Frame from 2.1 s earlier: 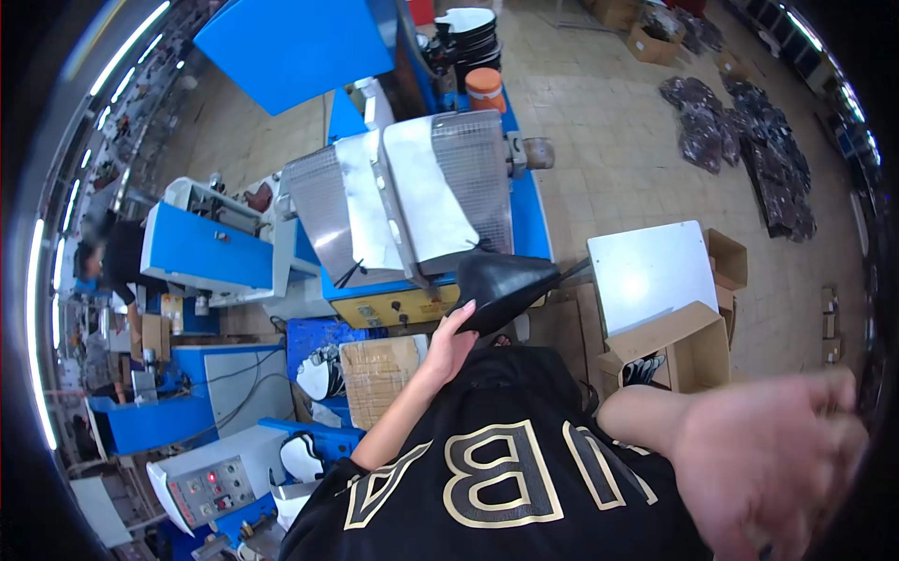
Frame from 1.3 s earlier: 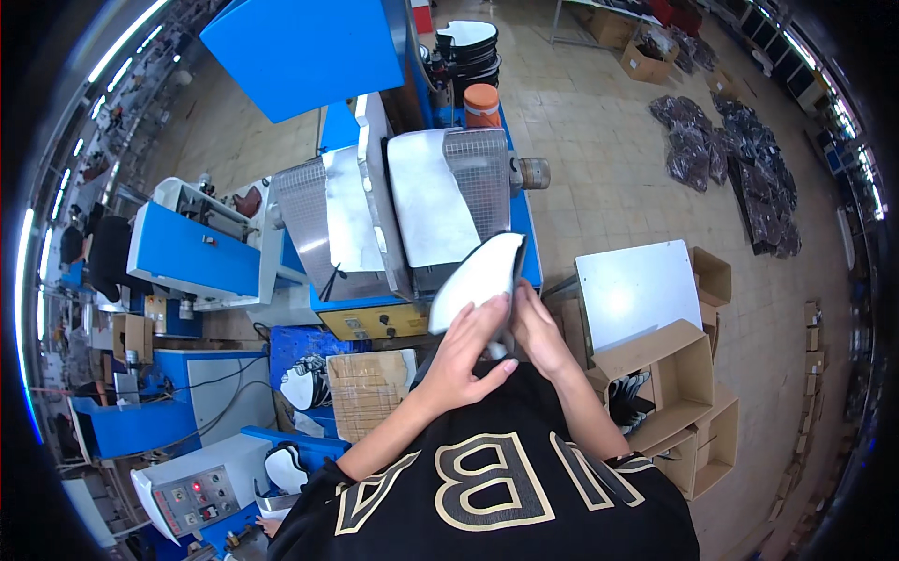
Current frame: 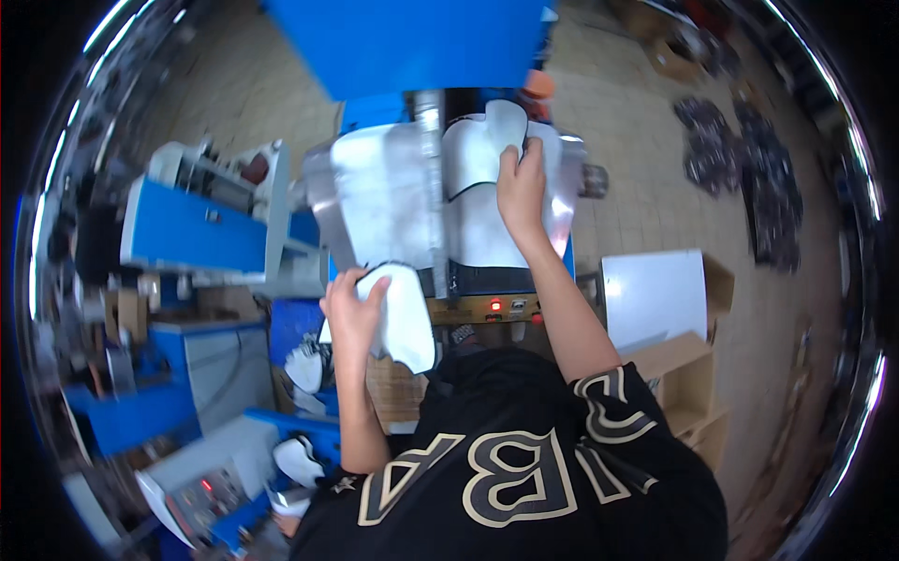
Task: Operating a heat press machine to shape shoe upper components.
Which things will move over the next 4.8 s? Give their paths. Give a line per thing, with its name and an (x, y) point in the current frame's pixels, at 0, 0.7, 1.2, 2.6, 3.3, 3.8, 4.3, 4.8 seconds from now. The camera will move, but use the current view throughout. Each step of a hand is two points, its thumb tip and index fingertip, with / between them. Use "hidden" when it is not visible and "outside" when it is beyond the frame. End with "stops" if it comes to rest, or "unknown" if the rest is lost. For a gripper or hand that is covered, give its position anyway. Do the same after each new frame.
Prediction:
black shoe upper with white lining: (400, 316) (402, 337) (388, 335) (431, 179) (430, 161) stops
black shoe upper with white lining: (482, 144) (676, 380) (637, 380) hidden hidden hidden hidden hidden
left hand: (383, 283)/(364, 278) (412, 326)/(407, 317) (390, 316)/(384, 310) (412, 146)/(410, 134) (423, 169)/(418, 129) (428, 176)/(425, 126) (429, 189)/(424, 129) (424, 189)/(419, 131)
right hand: (507, 149)/(515, 148) (673, 395)/(676, 386) (644, 374)/(642, 368) (460, 147)/(454, 133) (458, 188)/(451, 124) (460, 185)/(449, 116) (458, 191)/(449, 123) (458, 189)/(450, 126)

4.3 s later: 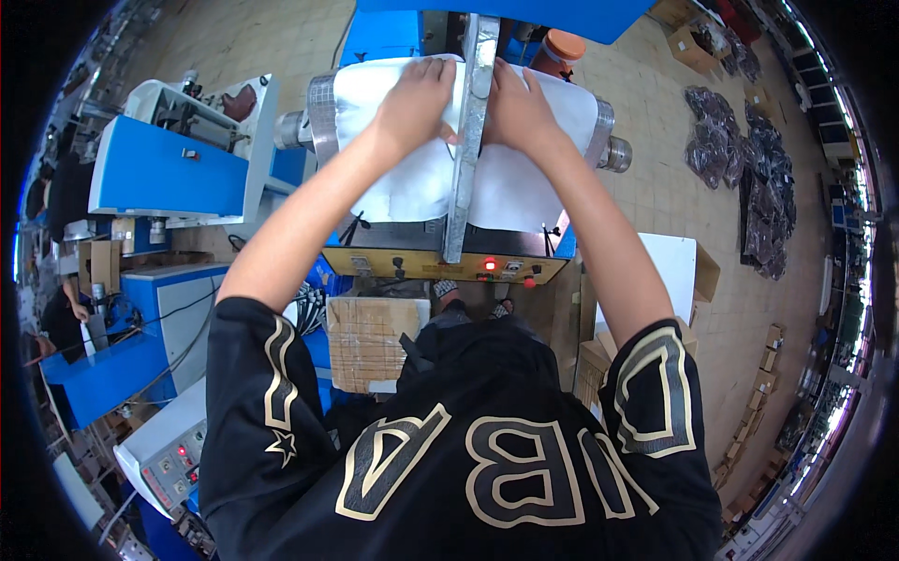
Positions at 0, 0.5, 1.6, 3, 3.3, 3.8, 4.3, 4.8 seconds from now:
left hand: (444, 138)/(451, 73) (440, 137)/(447, 74) (441, 134)/(443, 99) (442, 130)/(445, 86) (441, 128)/(436, 86) (446, 131)/(450, 93) (455, 29)/(451, 27) (452, 71)/(437, 86)
right hand: (476, 145)/(479, 70) (477, 142)/(483, 73) (489, 141)/(478, 82) (485, 127)/(478, 76) (486, 128)/(477, 78) (483, 130)/(478, 75) (483, 70)/(484, 61) (487, 74)/(493, 86)

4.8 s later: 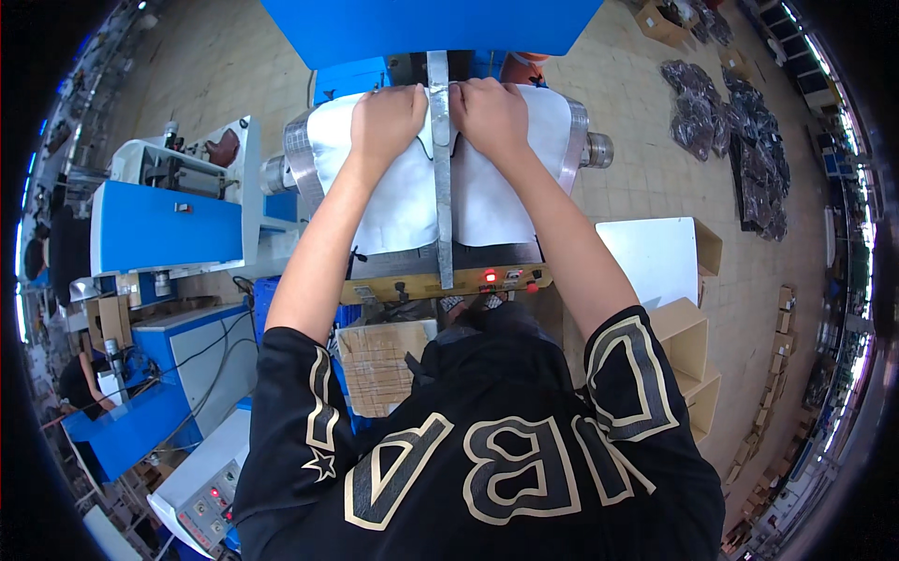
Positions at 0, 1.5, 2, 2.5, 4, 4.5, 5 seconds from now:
black shoe upper with white lining: (430, 119) (424, 102) hidden hidden hidden hidden hidden
bunch of black and white shoe uppers: hidden hidden hidden hidden (616, 413) (610, 406) (594, 426)
left hand: (422, 94)/(410, 111) (397, 111)/(395, 100) (393, 120)/(392, 98) (395, 119)/(384, 97) (377, 237)/(364, 232) (509, 320)/(494, 318) (513, 333)/(499, 330)
right hand: (457, 91)/(465, 102) (498, 102)/(495, 91) (507, 112)/(503, 91) (521, 118)/(511, 88) (599, 425)/(603, 434) (601, 418)/(608, 425) (598, 436)/(602, 435)

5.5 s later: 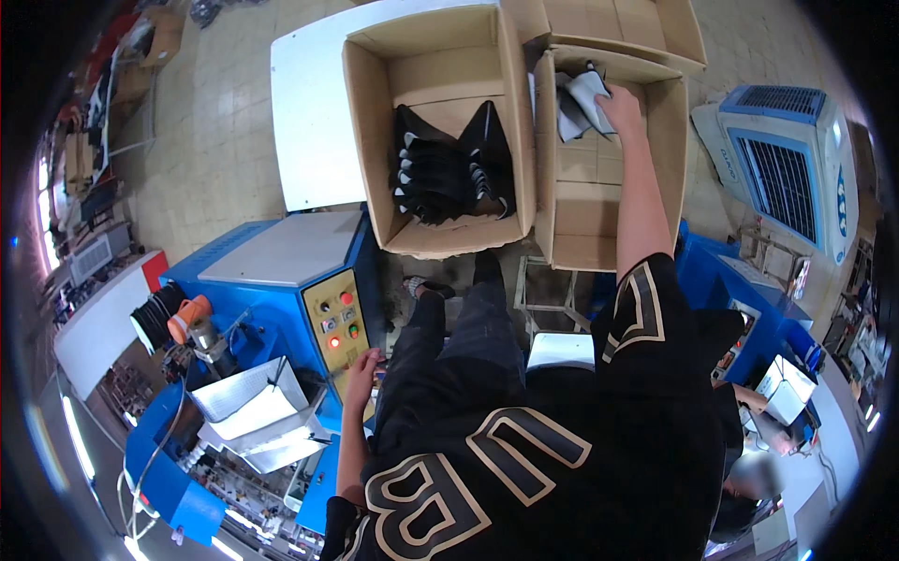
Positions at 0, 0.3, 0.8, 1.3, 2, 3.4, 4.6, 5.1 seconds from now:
bunch of black and white shoe uppers: (584, 105) (593, 119) (445, 267) (293, 445) (276, 363) (281, 299) (265, 343) (265, 343)
left hand: (374, 355)/(380, 352) (377, 360)/(383, 359) (379, 262)/(392, 238) (297, 351)/(303, 331) (356, 377)/(365, 366) (415, 377)/(420, 371) (388, 377)/(393, 370) (347, 378)/(349, 364)
right hand: (593, 99)/(601, 92) (606, 116)/(615, 114) (509, 260)/(520, 250) (348, 395)/(323, 400) (288, 303)/(279, 285) (282, 262)/(282, 253) (269, 294)/(261, 278) (271, 296)/(262, 259)

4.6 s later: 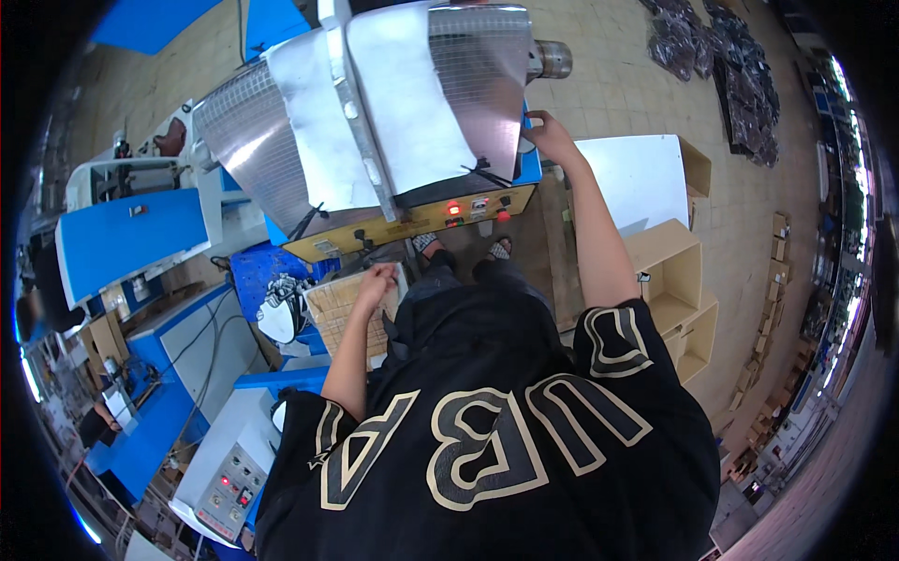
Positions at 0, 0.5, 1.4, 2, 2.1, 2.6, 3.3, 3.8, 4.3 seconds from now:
black shoe upper with white lining: hidden hidden hidden (375, 56) (368, 53) (423, 32) (664, 287) (625, 299) (619, 306)
black shoe upper with white lining: (528, 129) (575, 187) (379, 257) (350, 214) (350, 208) (354, 247) (338, 257) (324, 277) (335, 257)
left hand: (392, 267)/(397, 267) (407, 229)/(425, 226) (361, 237)/(360, 221) (321, 209)/(311, 199) (320, 199)/(307, 190) (328, 231)/(319, 223) (333, 234)/(325, 233) (321, 255)/(310, 251) (322, 238)/(308, 238)
right hand: (528, 135)/(533, 118) (596, 195)/(614, 182) (470, 205)/(445, 177) (392, 53)/(393, 40) (382, 50)/(391, 37) (451, 43)/(462, 43) (665, 317)/(666, 302) (634, 312)/(631, 310) (625, 302)/(639, 306)

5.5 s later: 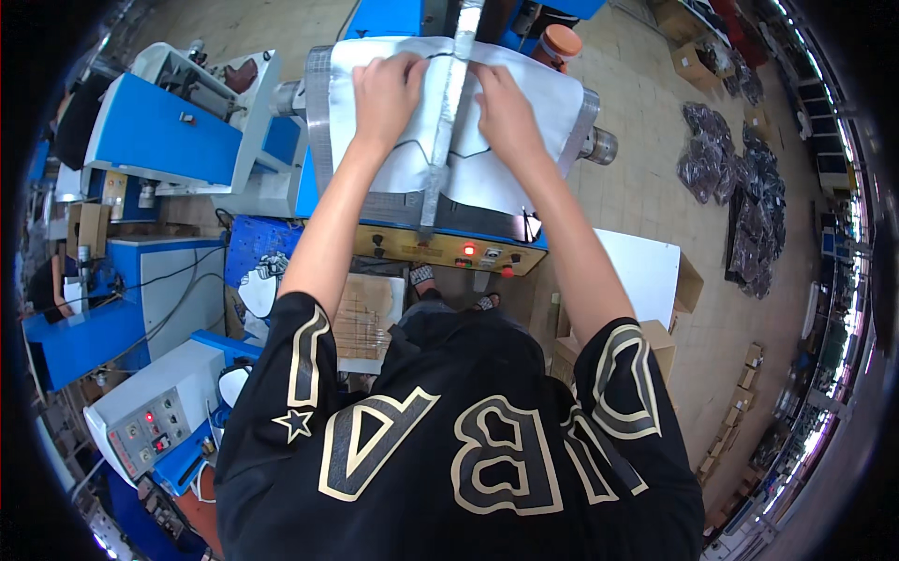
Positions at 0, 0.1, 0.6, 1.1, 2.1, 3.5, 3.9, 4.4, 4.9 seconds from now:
black shoe upper with white lining: (433, 112) (437, 99) (449, 92) (459, 84) (456, 76) (445, 74) stops
left hand: (426, 70)/(422, 70) (433, 55)/(433, 52) (432, 102)/(444, 56) (448, 109)/(457, 62) (440, 105)/(448, 69) (434, 104)/(442, 72) (445, 74)/(452, 57) (444, 47)/(434, 57) (440, 48)/(428, 59)
right hand: (481, 102)/(474, 73) (491, 89)/(479, 62) (468, 126)/(476, 62) (478, 116)/(483, 61) (486, 108)/(483, 63) (476, 108)/(472, 70) (497, 68)/(494, 66) (497, 56)/(497, 68) (499, 59)/(499, 71)

